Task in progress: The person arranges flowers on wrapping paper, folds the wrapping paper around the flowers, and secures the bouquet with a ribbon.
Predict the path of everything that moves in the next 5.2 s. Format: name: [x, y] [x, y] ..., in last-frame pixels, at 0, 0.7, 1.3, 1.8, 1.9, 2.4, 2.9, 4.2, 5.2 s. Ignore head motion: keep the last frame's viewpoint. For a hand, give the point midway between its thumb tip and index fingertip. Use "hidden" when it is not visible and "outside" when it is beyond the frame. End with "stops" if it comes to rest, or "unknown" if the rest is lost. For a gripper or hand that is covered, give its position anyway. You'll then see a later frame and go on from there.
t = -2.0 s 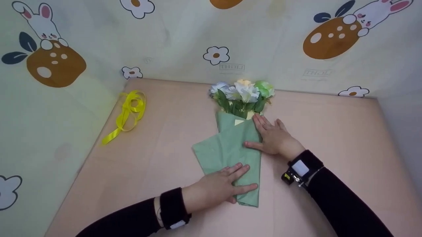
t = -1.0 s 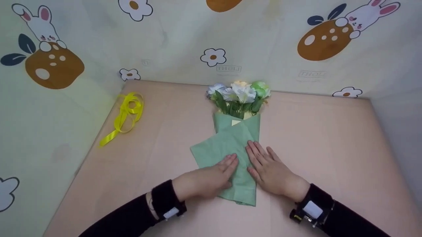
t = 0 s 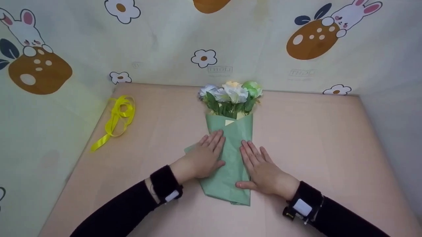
left hand: [222, 151] [226, 178] [228, 175] [227, 178] [228, 178] [228, 179] [228, 179] [218, 146] [208, 127]

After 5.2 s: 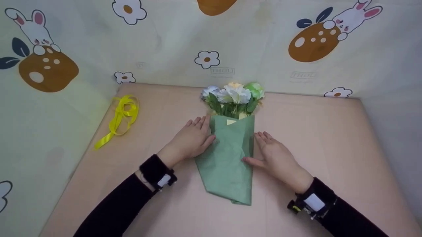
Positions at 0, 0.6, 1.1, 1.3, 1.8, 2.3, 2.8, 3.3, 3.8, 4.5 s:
yellow satin ribbon: [122, 115] [122, 115] [126, 105] [126, 104] [172, 108] [237, 127] [252, 121] [266, 103] [258, 99] [245, 116]
left hand: [210, 127] [165, 119] [131, 110] [132, 115] [168, 108] [232, 127] [231, 129] [203, 113] [185, 104] [148, 109]
right hand: [248, 148] [281, 141] [296, 137] [293, 135] [277, 121] [245, 127] [268, 126] [328, 102] [328, 104] [334, 125]

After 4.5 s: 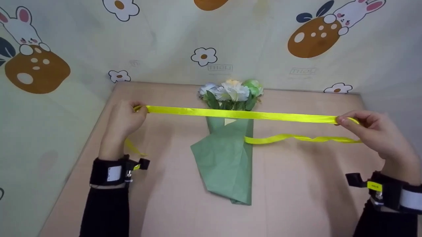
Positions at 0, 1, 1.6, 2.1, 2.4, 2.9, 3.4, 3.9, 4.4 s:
yellow satin ribbon: [244, 115] [231, 135] [234, 171] [234, 202] [233, 208] stops
left hand: [144, 109] [188, 140] [176, 171] [170, 199] [173, 205] [207, 170] [221, 165] [219, 155] [207, 173]
right hand: [335, 123] [263, 148] [279, 180] [287, 210] [288, 213] [257, 165] [245, 160] [241, 162] [240, 164]

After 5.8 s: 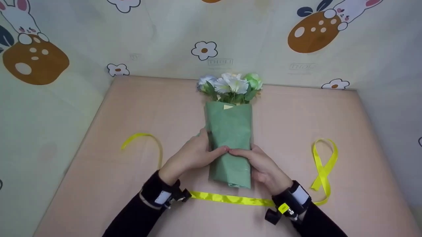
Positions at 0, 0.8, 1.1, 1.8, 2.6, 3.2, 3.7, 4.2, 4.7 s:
flower bouquet wrapped in green paper: [230, 130] [231, 130] [231, 131] [233, 137] [233, 144] [234, 146] stops
yellow satin ribbon: [232, 199] [232, 199] [232, 199] [232, 199] [220, 197] [263, 163] [256, 160] stops
left hand: [216, 139] [220, 142] [220, 143] [221, 140] [221, 146] [223, 149] [204, 174] [193, 164] [193, 162]
right hand: [226, 148] [225, 148] [228, 153] [228, 159] [253, 198] [255, 160] [258, 163] [261, 168] [269, 166]

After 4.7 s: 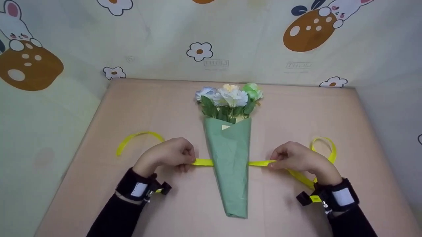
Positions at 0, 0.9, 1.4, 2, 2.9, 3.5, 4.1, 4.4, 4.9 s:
yellow satin ribbon: [255, 163] [256, 166] [256, 163] [256, 162] [260, 162] [257, 160] [255, 156] [255, 157] [261, 144]
left hand: [190, 165] [181, 168] [183, 150] [183, 134] [195, 118] [203, 120] [200, 116] [209, 119] [238, 126]
right hand: [267, 167] [283, 168] [287, 153] [286, 148] [281, 148] [283, 146] [281, 145] [282, 152] [270, 136]

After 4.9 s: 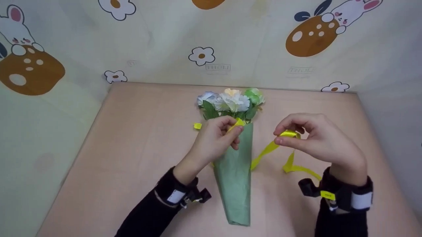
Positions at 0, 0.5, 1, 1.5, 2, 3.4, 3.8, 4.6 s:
yellow satin ribbon: [266, 151] [259, 147] [262, 142] [260, 147] [258, 134] [245, 133] [246, 134] [247, 139]
left hand: [240, 132] [255, 144] [256, 144] [261, 145] [251, 139] [237, 129] [240, 135] [242, 143]
right hand: [274, 142] [260, 143] [262, 126] [256, 121] [266, 128] [246, 140] [247, 139] [248, 137]

